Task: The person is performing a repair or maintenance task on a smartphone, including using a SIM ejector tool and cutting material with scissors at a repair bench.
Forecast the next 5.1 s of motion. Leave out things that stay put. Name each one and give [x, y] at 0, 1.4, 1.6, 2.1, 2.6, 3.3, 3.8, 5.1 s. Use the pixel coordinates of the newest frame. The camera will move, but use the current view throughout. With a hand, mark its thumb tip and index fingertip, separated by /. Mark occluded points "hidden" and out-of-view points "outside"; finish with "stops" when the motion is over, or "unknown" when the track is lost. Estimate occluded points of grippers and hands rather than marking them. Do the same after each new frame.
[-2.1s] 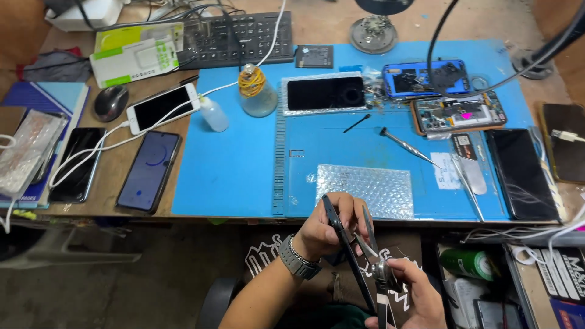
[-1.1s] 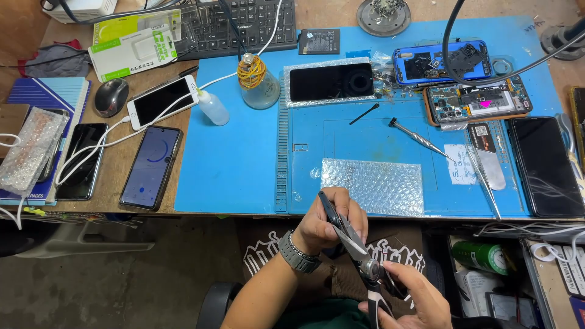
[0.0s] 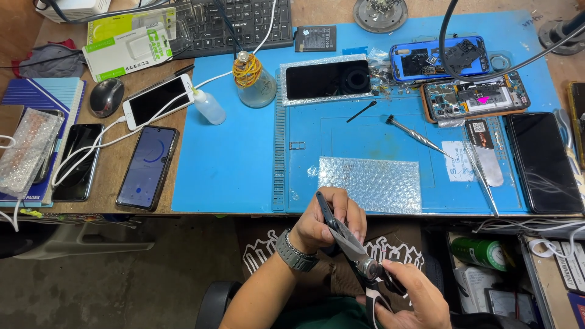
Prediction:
dark blue-grey smartphone with white sticker: [336, 233] [323, 237] [325, 237] [324, 238] [325, 239] [328, 247] [321, 257] [330, 263]
scissors with black and white handles: [368, 268] [362, 278] [364, 278] [365, 277] [366, 277] [397, 173] [395, 166] [395, 166]
left hand: [333, 238]/[339, 223] [313, 235]/[325, 223] [314, 236]/[326, 223] [315, 239]/[326, 224] [318, 241]/[327, 225] [312, 248]/[319, 227] [326, 283]/[322, 277] [338, 302]/[337, 298]
right hand: [372, 289]/[383, 262] [364, 313]/[378, 268] [368, 312]/[383, 265] [371, 308]/[384, 266] [377, 306]/[386, 268] [402, 203]/[411, 191] [362, 295]/[365, 282] [376, 307]/[366, 296]

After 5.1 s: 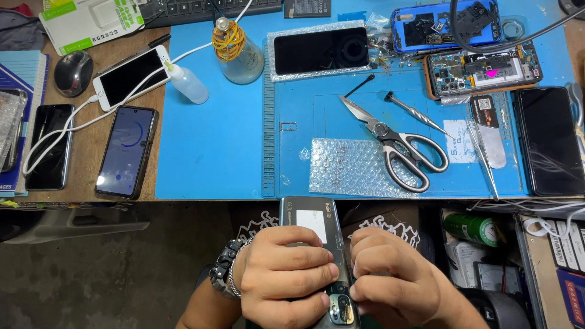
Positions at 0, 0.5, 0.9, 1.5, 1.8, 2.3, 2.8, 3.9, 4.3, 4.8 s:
dark blue-grey smartphone with white sticker: [315, 260] [317, 254] [327, 201] [347, 147] [350, 149] [348, 149] [346, 150] [342, 161] [311, 225] [307, 259]
left hand: [322, 307]/[322, 300] [319, 298]/[322, 271] [296, 197]/[295, 173] [194, 200]/[197, 198] [200, 198]/[203, 191] [209, 200]/[207, 197] [204, 199]/[205, 199] [207, 201]/[206, 200] [258, 260]/[260, 236] [312, 288]/[319, 230]
right hand: [364, 306]/[353, 293] [359, 290]/[350, 270] [334, 235]/[332, 213] [345, 182]/[339, 156] [347, 186]/[344, 164] [345, 186]/[342, 160] [345, 189]/[345, 173] [341, 195]/[337, 178] [343, 253]/[335, 238] [310, 256]/[297, 221]

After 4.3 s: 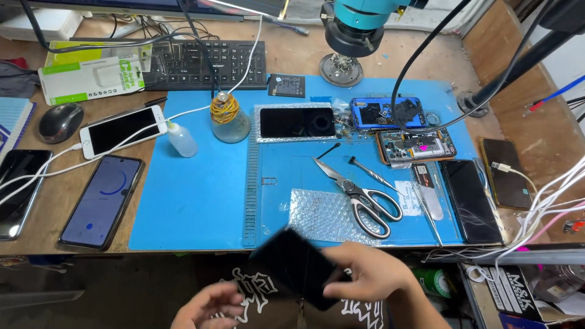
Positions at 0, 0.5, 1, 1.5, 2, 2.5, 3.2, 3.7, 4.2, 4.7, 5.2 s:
dark blue-grey smartphone with white sticker: [295, 268] [290, 304] [289, 314] [296, 301] [282, 296] [274, 292] [275, 287] [281, 291] [283, 297] stops
small piece of clear tape: hidden hidden hidden [308, 251] [310, 278] [301, 282] [301, 283] [303, 286] hidden hidden hidden
left hand: [235, 314]/[236, 289] outside/[299, 276] outside/[310, 262] [304, 321]/[305, 248] [290, 283]/[286, 275] [294, 280]/[283, 275] [296, 275]/[284, 274] [302, 290]/[283, 279] [298, 292]/[286, 288] [304, 328]/[292, 305] [304, 328]/[300, 318]
right hand: [325, 292]/[317, 279] [293, 300]/[281, 266] [310, 276]/[302, 262] [309, 261]/[308, 258] [321, 277]/[320, 277] [305, 279]/[307, 283] [305, 277]/[308, 280] [304, 284]/[307, 289] [303, 292]/[305, 294] [314, 316]/[315, 306] [328, 324]/[323, 319]

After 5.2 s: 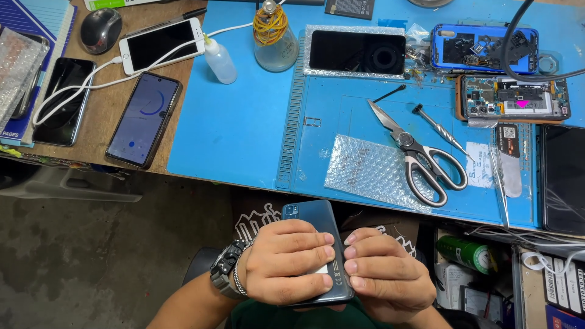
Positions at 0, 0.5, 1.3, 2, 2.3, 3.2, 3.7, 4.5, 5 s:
dark blue-grey smartphone with white sticker: [315, 253] [310, 255] [320, 235] [377, 157] [375, 156] [375, 156] [374, 157] [370, 158] [368, 163]
left hand: [330, 287]/[327, 277] [335, 308]/[324, 274] [320, 229]/[317, 209] [208, 177]/[209, 169] [212, 183]/[211, 176] [210, 199]/[213, 180] [215, 182]/[214, 180] [211, 186]/[210, 187] [243, 213]/[244, 213]
right hand: [356, 287]/[352, 282] [355, 287]/[342, 286] [325, 258]/[321, 254] [372, 186]/[370, 173] [370, 187]/[370, 176] [370, 188]/[370, 177] [369, 190]/[369, 182] [366, 187]/[366, 179] [360, 194]/[363, 194]

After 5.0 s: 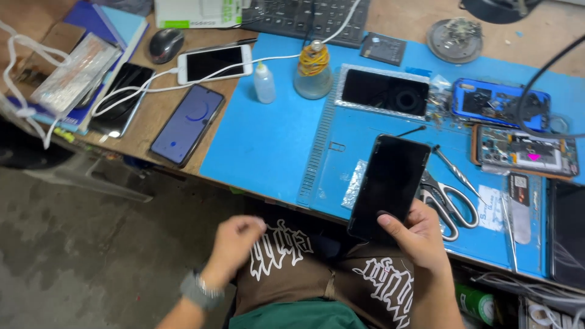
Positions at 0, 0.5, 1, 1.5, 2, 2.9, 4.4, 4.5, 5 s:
dark blue-grey smartphone with white sticker: [388, 189] [316, 252] [326, 257] [329, 260] [316, 250] [317, 243] [323, 246] [325, 253] [330, 252]
small piece of clear tape: [268, 226] [299, 228] [345, 230] [346, 226] [350, 240] [338, 253] [342, 259] [342, 263] [348, 260]
left hand: [261, 223]/[261, 223] [313, 250]/[329, 213] [341, 268]/[350, 218] [341, 272]/[348, 215] [319, 242]/[324, 219] [334, 235]/[328, 215] [343, 259]/[336, 221] [343, 261]/[339, 224] [342, 256]/[345, 229]
right hand: [378, 217]/[381, 217] [346, 262]/[347, 262] [349, 229]/[348, 227] [350, 232]/[349, 235] [357, 238]/[358, 245] [343, 256]/[345, 258] [342, 261]/[344, 263] [342, 265]/[345, 266] [351, 260]/[352, 265]

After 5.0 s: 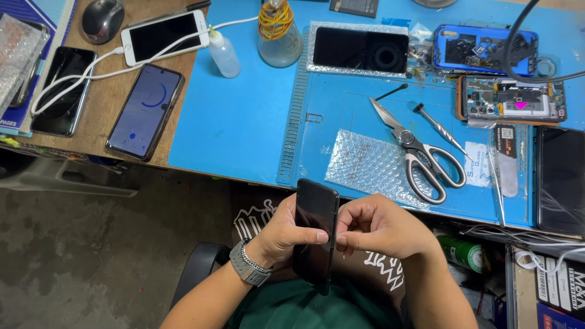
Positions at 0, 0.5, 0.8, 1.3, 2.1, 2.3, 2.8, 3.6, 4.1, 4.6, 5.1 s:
dark blue-grey smartphone with white sticker: [315, 233] [310, 205] [321, 231] [317, 243] [320, 195] [355, 158] [283, 223] [336, 165] [370, 131] stops
left hand: [328, 236]/[329, 207] [328, 214]/[329, 203] [336, 244]/[346, 236] [341, 253]/[347, 250] [325, 197]/[326, 177] [285, 214]/[287, 199] [275, 233]/[287, 216] [289, 213]/[285, 194] [207, 173]/[206, 168] [216, 176]/[215, 170] [217, 179]/[216, 174]
right hand: [338, 239]/[339, 243] [365, 216]/[367, 208] [358, 230]/[363, 228] [356, 251]/[356, 247] [338, 217]/[329, 209] [358, 189]/[356, 185] [322, 228]/[317, 212] [347, 184]/[349, 182] [374, 149]/[370, 124] stops

